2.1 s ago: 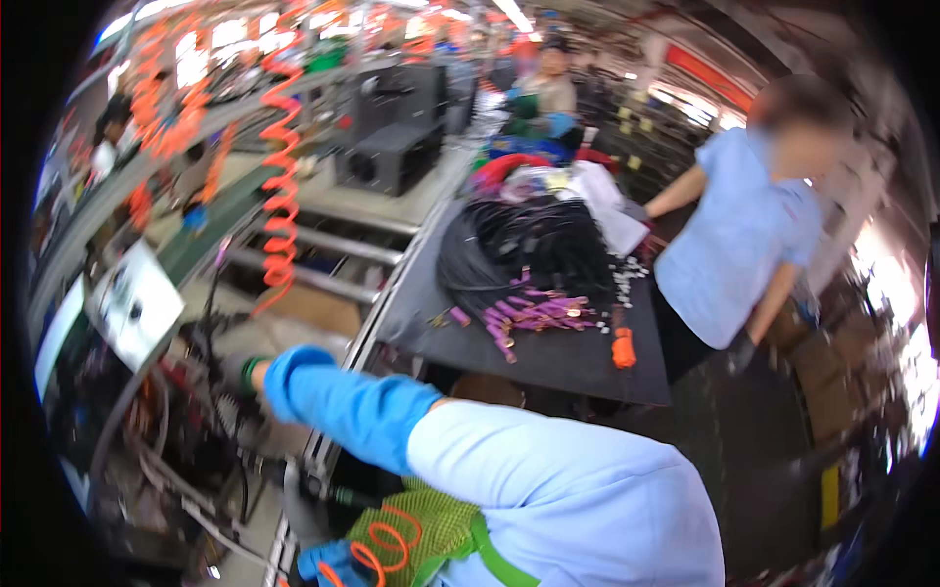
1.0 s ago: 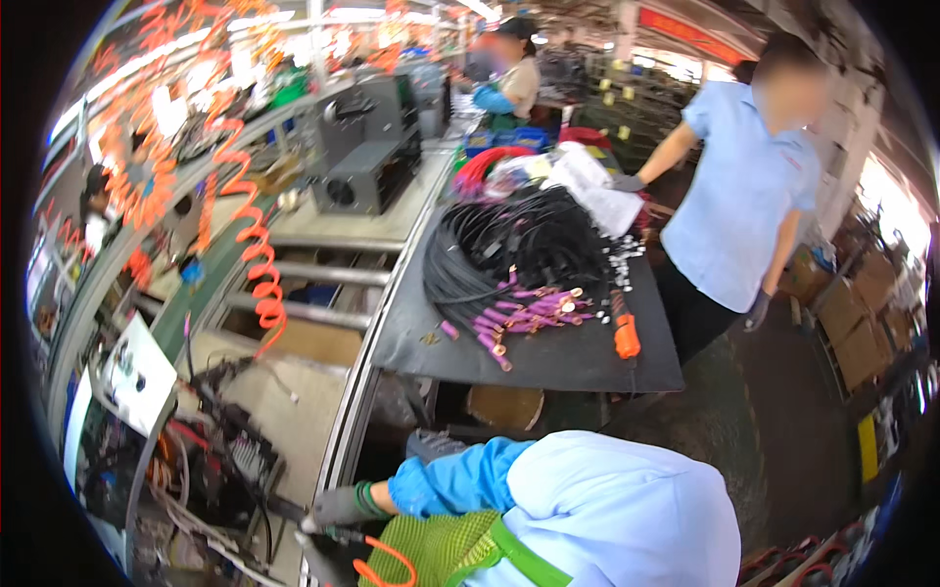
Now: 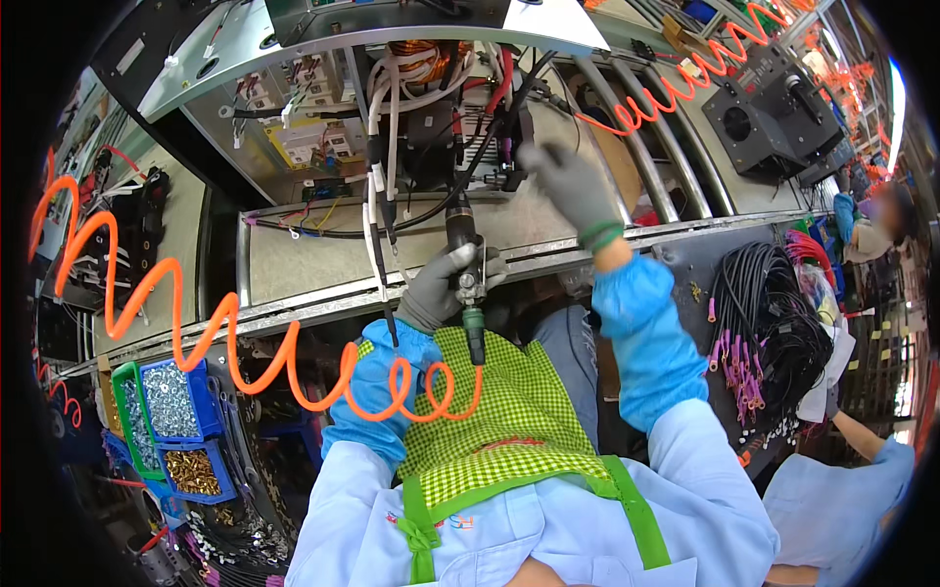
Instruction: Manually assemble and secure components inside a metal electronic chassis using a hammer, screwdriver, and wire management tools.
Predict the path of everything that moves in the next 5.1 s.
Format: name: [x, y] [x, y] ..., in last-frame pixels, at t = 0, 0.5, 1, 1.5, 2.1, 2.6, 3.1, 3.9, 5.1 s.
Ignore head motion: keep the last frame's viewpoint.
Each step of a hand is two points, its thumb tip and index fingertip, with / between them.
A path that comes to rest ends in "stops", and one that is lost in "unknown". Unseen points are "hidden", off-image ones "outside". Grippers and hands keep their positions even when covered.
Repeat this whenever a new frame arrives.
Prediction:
pneumatic screwdriver with orange coiled hose: [466, 261] [487, 259] [480, 259] [488, 257] [499, 251] [502, 251] [502, 253] [499, 250] hidden
black cable with purple terminal: [529, 81] [568, 86] [561, 91] [567, 92] [579, 89] [577, 89] [575, 87] [589, 93] hidden
left hand: [469, 245]/[485, 244] [496, 249]/[503, 239] [493, 250]/[495, 249] [504, 249]/[503, 251] [513, 243]/[512, 243] [518, 245]/[517, 244] [520, 245]/[516, 246] [502, 217]/[516, 226] [120, 402]/[128, 402]
right hand: [526, 156]/[535, 157] [541, 104]/[534, 109] [510, 123]/[510, 131] [519, 119]/[513, 132] [527, 115]/[520, 124] [529, 112]/[520, 126] [527, 114]/[523, 131] [522, 147]/[524, 144] [557, 122]/[553, 112]

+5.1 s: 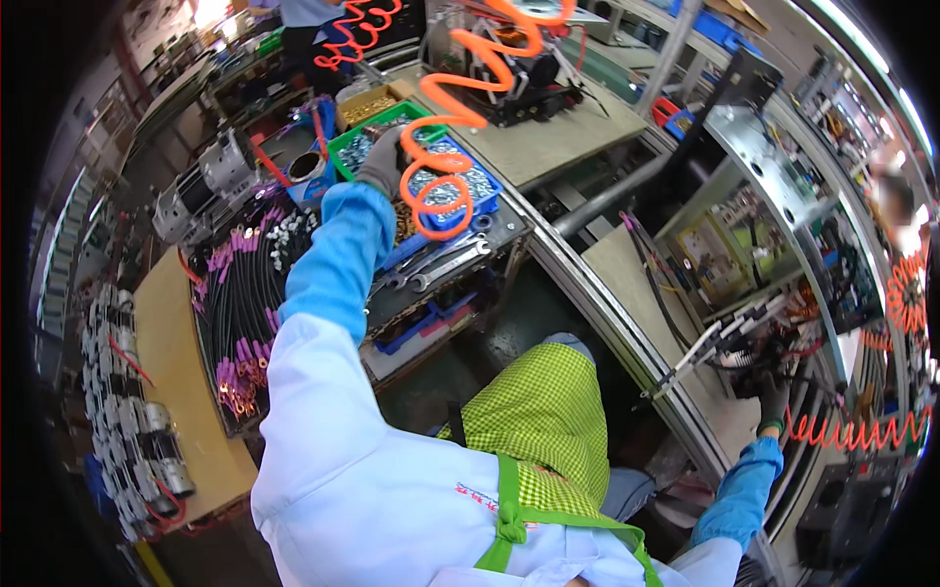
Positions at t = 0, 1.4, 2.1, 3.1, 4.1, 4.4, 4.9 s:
red-handled hammer: [270, 163] [217, 159] [651, 312] [681, 311] [481, 301] [210, 184] [265, 157]
left hand: [408, 125]/[413, 135] [212, 168]/[222, 168] [670, 329]/[651, 332] [712, 310]/[690, 316] [483, 322]/[497, 325] [223, 183]/[232, 182] [271, 153]/[269, 157]

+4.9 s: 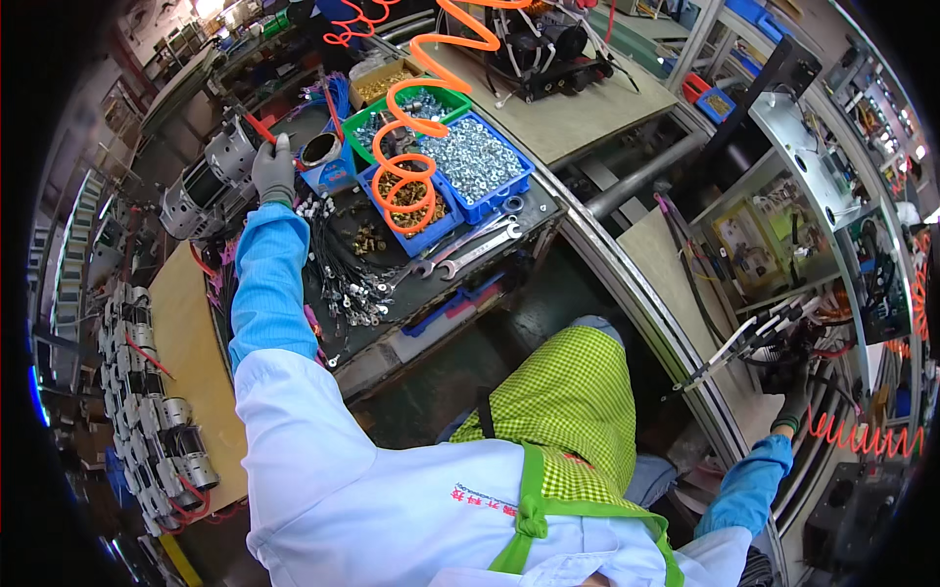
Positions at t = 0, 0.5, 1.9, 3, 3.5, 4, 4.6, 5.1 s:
red-handled hammer: [270, 139] [285, 157] stops
black cable with purple terminal and thin colored wires: [693, 286] [693, 286] [710, 280] [701, 280] [678, 270] [707, 296] [737, 352] [783, 409]
black cable with purple terminal: [825, 375] [826, 380] hidden [764, 416] [748, 414] hidden hidden hidden
left hand: [277, 135]/[275, 139] [295, 176]/[298, 151] [766, 336]/[758, 344] [754, 332]/[759, 350] [720, 336]/[724, 325] [747, 366]/[755, 359] [716, 345]/[711, 329] [720, 336]/[716, 327]
right hand: [799, 366]/[800, 360] [838, 398]/[841, 377] [761, 339]/[760, 341] [759, 410]/[777, 394] [754, 409]/[757, 384] [775, 389]/[787, 373] [779, 395]/[787, 390] [808, 387]/[823, 367]

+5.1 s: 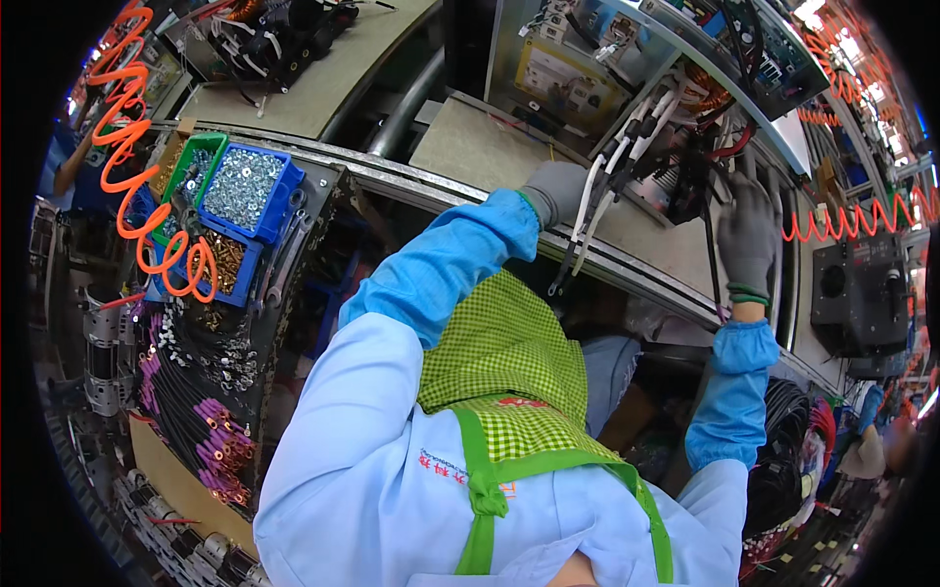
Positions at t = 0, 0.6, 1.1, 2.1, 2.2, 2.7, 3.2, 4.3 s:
black cable with purple terminal and thin colored wires: [711, 242] hidden hidden [586, 155] [586, 159] [562, 128] [523, 119] [530, 121]
left hand: [595, 193]/[587, 186] [602, 211]/[596, 201] [585, 139]/[581, 132] [578, 140]/[581, 125] [579, 139]/[581, 124] [547, 105]/[537, 98] [461, 101]/[457, 103] [612, 191]/[618, 165]
right hand: [732, 204]/[740, 175] [668, 219]/[662, 204] [677, 192]/[684, 187] [677, 220]/[679, 207] [709, 230]/[711, 219] [684, 191]/[686, 178] [675, 197]/[676, 183] [689, 269]/[729, 238]

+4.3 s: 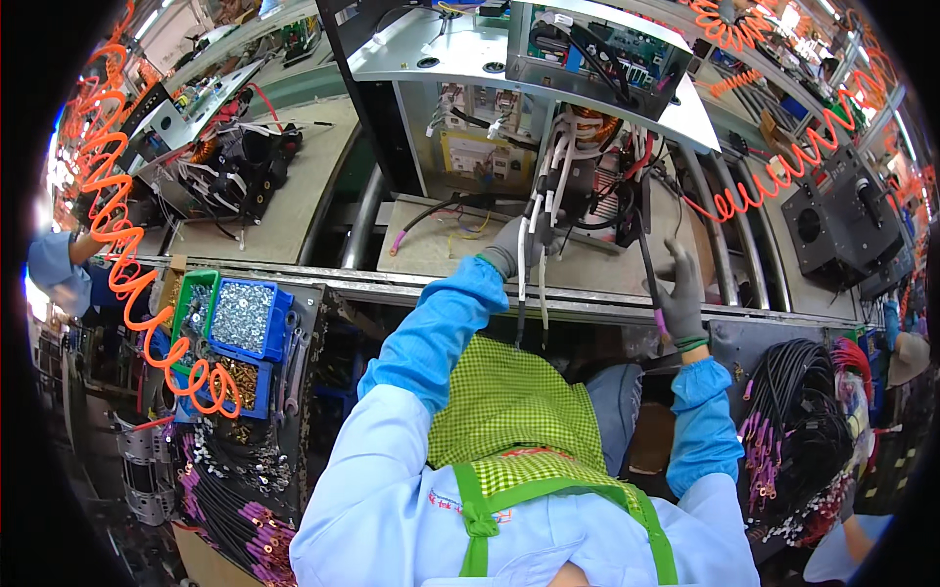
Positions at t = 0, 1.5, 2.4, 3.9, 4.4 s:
left hand: [558, 239]/[558, 213] [524, 201]/[519, 200] [519, 190]/[518, 181] [502, 181]/[507, 183] [514, 180]/[510, 176]
right hand: [648, 282]/[675, 239] [563, 219]/[568, 214] [588, 229]/[580, 213] [568, 218]/[568, 202] [622, 222]/[628, 207]

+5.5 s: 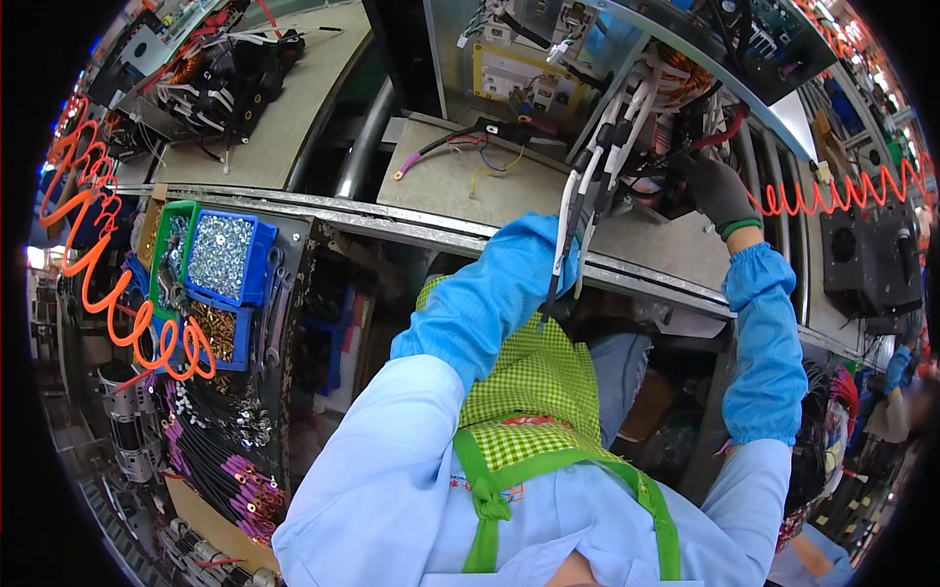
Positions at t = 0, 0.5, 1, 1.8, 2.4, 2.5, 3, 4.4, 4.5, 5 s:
left hand: [619, 180]/[611, 161] [629, 164]/[633, 165] [599, 179]/[603, 171] [482, 122]/[502, 110] [506, 124]/[526, 116] [506, 135]/[532, 122] [517, 146]/[544, 125] [547, 144]/[552, 139] [542, 139]/[547, 133] [541, 137]/[538, 134]
right hand: [692, 177]/[675, 160] [699, 166]/[700, 151] [689, 162]/[695, 153] [701, 163]/[703, 154] [691, 174]/[691, 164] [701, 162]/[698, 157] [686, 174]/[689, 160] [707, 175]/[704, 166] [702, 177]/[701, 166] [699, 178]/[690, 166]

